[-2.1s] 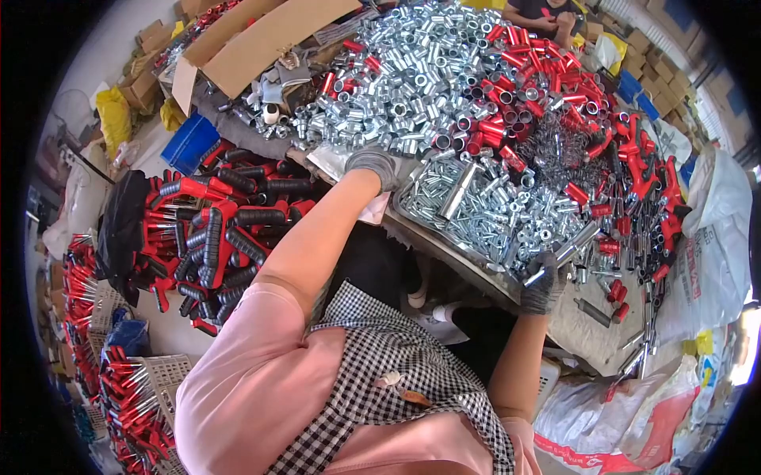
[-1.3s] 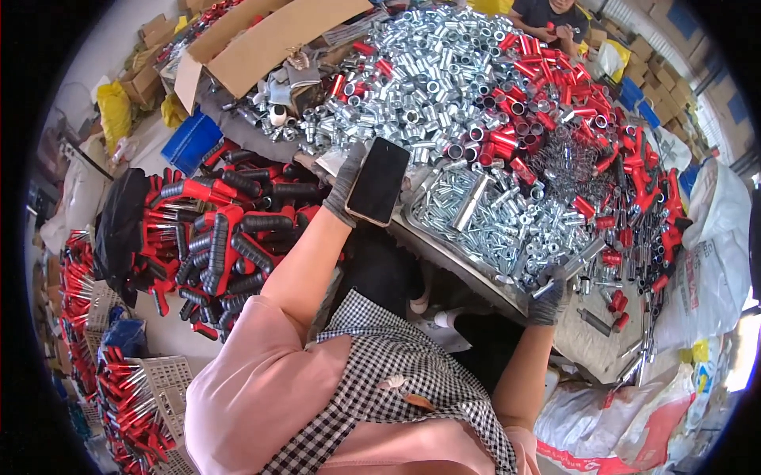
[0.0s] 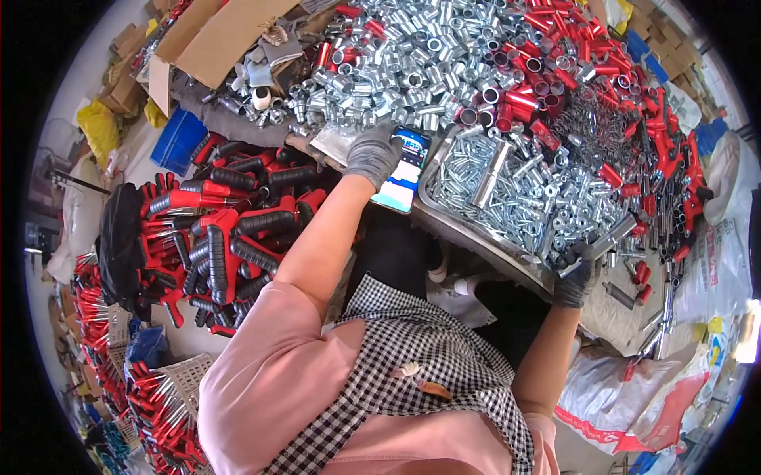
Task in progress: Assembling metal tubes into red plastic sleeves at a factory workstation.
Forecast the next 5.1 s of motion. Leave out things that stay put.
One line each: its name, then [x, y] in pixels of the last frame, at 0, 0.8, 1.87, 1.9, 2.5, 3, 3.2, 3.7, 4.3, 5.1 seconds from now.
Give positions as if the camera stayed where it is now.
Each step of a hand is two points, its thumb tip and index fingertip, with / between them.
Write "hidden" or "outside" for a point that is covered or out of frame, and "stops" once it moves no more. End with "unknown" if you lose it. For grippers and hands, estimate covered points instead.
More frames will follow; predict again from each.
slotted steel tube: [599, 246] [601, 247] [599, 248] [600, 248] [599, 247] [599, 247] [598, 246] [599, 247] [599, 247] [583, 256]
left hand: [398, 138]/[390, 133] [399, 192]/[372, 142] [404, 220]/[388, 168] [404, 217]/[387, 166] [408, 209]/[391, 162] [399, 236]/[387, 187] [402, 227]/[388, 172] [410, 209]/[397, 158] [413, 206]/[392, 145] [414, 199]/[391, 148]

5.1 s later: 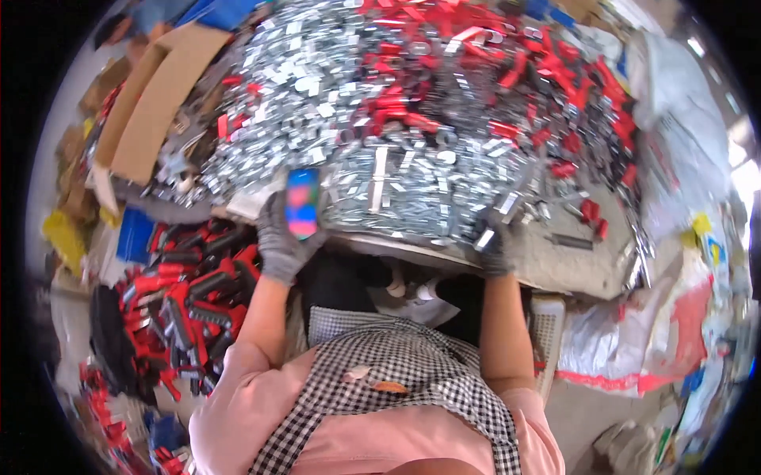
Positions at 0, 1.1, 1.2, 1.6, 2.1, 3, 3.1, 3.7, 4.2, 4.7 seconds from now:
smartphone: [302, 203] [281, 208] stops
slotted steel tube: [499, 217] [506, 202] stops
left hand: [321, 230]/[284, 194] [307, 238]/[269, 217] [305, 249]/[271, 233] [299, 258]/[273, 243] [303, 257]/[279, 240] [317, 218]/[284, 183] [317, 218]/[285, 183] [307, 234]/[266, 204] [310, 239]/[270, 211] [307, 245]/[271, 232]

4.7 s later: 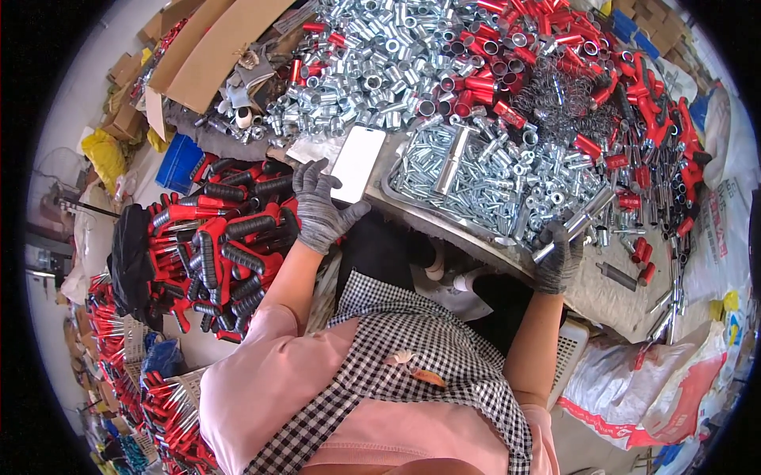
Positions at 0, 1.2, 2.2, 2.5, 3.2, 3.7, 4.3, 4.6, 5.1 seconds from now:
slotted steel tube: [575, 223] [575, 225] [575, 225] [575, 225] [575, 224] [576, 224] [598, 223] [578, 238] [540, 246]
left hand: [369, 207]/[335, 185] [335, 181]/[329, 181] [330, 179]/[334, 171] [332, 179]/[334, 172] [348, 185]/[340, 170] [369, 195]/[356, 163] [413, 166]/[407, 141] [475, 122]/[473, 93] [497, 98]/[497, 82]
right hand: [556, 227]/[566, 212] [556, 227]/[565, 213] [558, 229]/[565, 214] [558, 228]/[564, 215] [557, 227]/[565, 215] [558, 226]/[566, 217] [601, 224]/[593, 209] [577, 258]/[565, 230] [539, 277]/[529, 242]

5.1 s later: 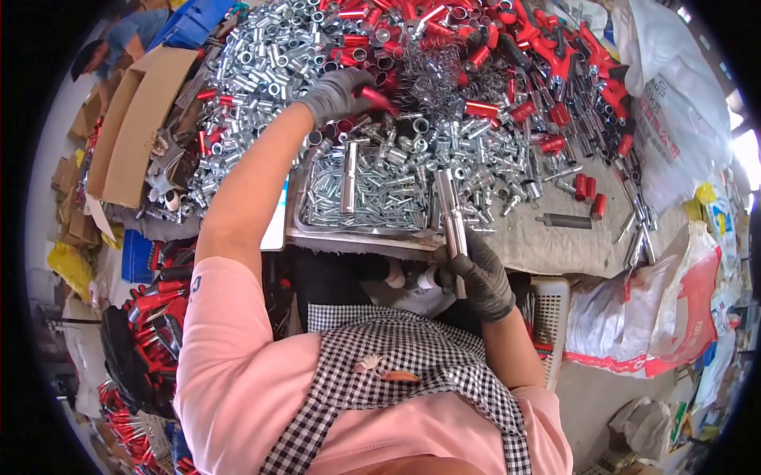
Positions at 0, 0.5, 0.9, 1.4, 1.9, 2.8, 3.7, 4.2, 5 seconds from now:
slotted steel tube: [453, 228] [387, 266] [385, 284] [390, 319] hidden hidden [344, 275] [355, 336] [370, 280]
red cylindrical sleeve: [377, 99] [349, 229] [372, 243] [406, 266] [412, 259] [413, 246] [397, 269] [403, 336] [414, 283]
red and black pistol-grip handle: hidden hidden hidden hidden hidden hidden [497, 274] [463, 319] [449, 295]
left hand: [375, 101]/[373, 86] [337, 248]/[346, 213] [357, 235]/[388, 198] [401, 282]/[420, 281] [414, 283]/[425, 255] [404, 264]/[400, 249] [384, 291]/[382, 265] [389, 364]/[400, 348] [409, 283]/[411, 271]
right hand: [458, 260]/[445, 228] [413, 314]/[400, 271] [390, 309]/[375, 279] [539, 163]/[553, 158] [501, 228]/[494, 211] [527, 66]/[531, 62] [494, 293]/[479, 254] [455, 340]/[428, 339] [451, 284]/[441, 283]

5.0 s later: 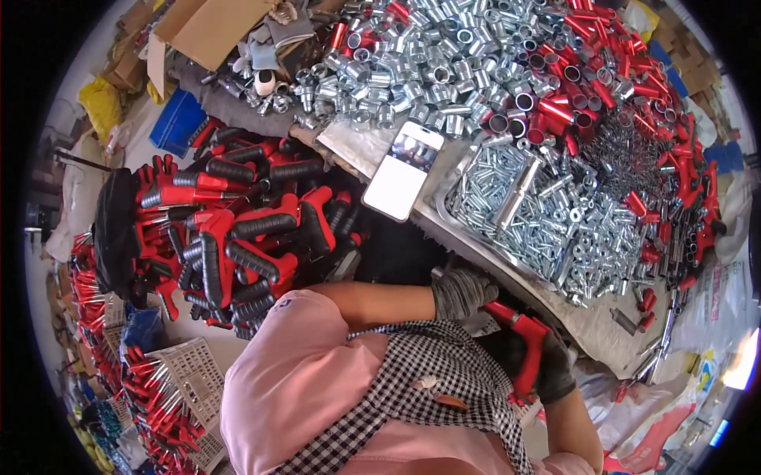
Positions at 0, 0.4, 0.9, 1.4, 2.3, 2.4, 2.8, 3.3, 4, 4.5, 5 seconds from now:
slotted steel tube: [449, 280] [446, 284] [442, 289] [444, 287] [446, 283] [445, 286] [438, 297] [429, 313] hidden hidden hidden
red cylindrical sleeve: [498, 311] [494, 336] [488, 326] [473, 313] [489, 320] [485, 331] [485, 331] [475, 335] [486, 325] [496, 336] [496, 337]
red and black pistol-grip handle: [531, 344] [534, 350] [520, 349] [503, 339] [516, 343] [519, 346] [510, 355] [516, 352] [521, 345] [531, 352] [532, 351]
left hand: [486, 304]/[493, 293] [478, 340]/[495, 323] [473, 342]/[479, 326] [459, 320]/[485, 292] [470, 322]/[479, 304] [464, 338]/[492, 323] [471, 332]/[489, 313] [462, 339]/[487, 321] [470, 333]/[472, 316] [480, 339]/[484, 321] [478, 350]/[488, 331]
right hand: [543, 339]/[526, 327] [527, 358]/[522, 339] [507, 355]/[506, 336] [490, 340]/[490, 324] [505, 351]/[507, 332] [507, 354]/[510, 334] [504, 360]/[506, 341] [503, 357]/[503, 336] [511, 359]/[513, 328] [519, 369]/[524, 338] [520, 369]/[525, 337]

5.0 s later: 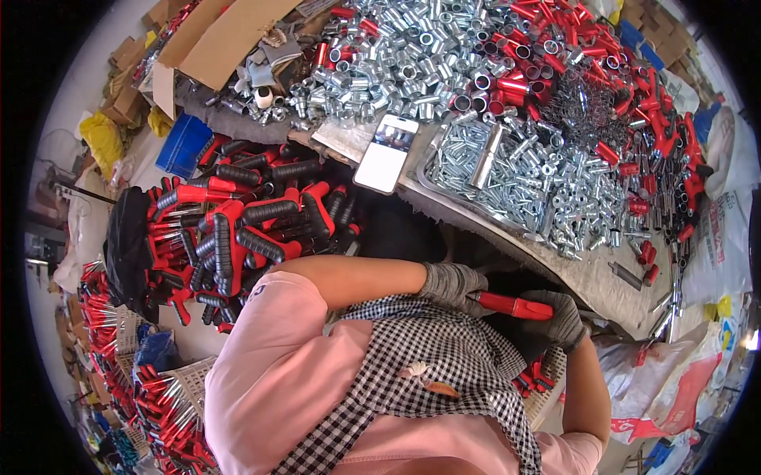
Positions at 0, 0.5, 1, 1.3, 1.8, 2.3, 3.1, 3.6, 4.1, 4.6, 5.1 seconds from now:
slotted steel tube: hidden [440, 298] [442, 276] [442, 264] [503, 209] [484, 276] [493, 302] [497, 292] [495, 293] [516, 275] [523, 272]
red cylindrical sleeve: [496, 303] [498, 295] [489, 295] [484, 296] [484, 280] [428, 291] hidden hidden hidden hidden hidden
red and black pistol-grip handle: [534, 311] [543, 293] [524, 315] [514, 320] [487, 314] [408, 300] hidden hidden hidden hidden hidden
small steel nozzle fitting: hidden hidden hidden hidden hidden hidden [519, 277] [525, 279] [520, 280] [536, 265] [539, 262]
left hand: [481, 317]/[489, 300] [456, 321]/[463, 316] [480, 308]/[474, 295] [466, 289]/[464, 279] [498, 189]/[541, 196] [497, 287]/[506, 286] [495, 313]/[523, 277] [508, 305]/[513, 288] [502, 305]/[535, 276] [525, 280]/[545, 250] [530, 278]/[550, 255]
right hand: [526, 330]/[525, 298] [533, 312]/[534, 273] [519, 324]/[521, 291] [499, 333]/[515, 295] [470, 315]/[502, 262] [593, 251]/[592, 239] [528, 284]/[523, 272] [528, 285]/[527, 272] [523, 285]/[522, 275] [626, 254]/[635, 234] [618, 255]/[619, 248]

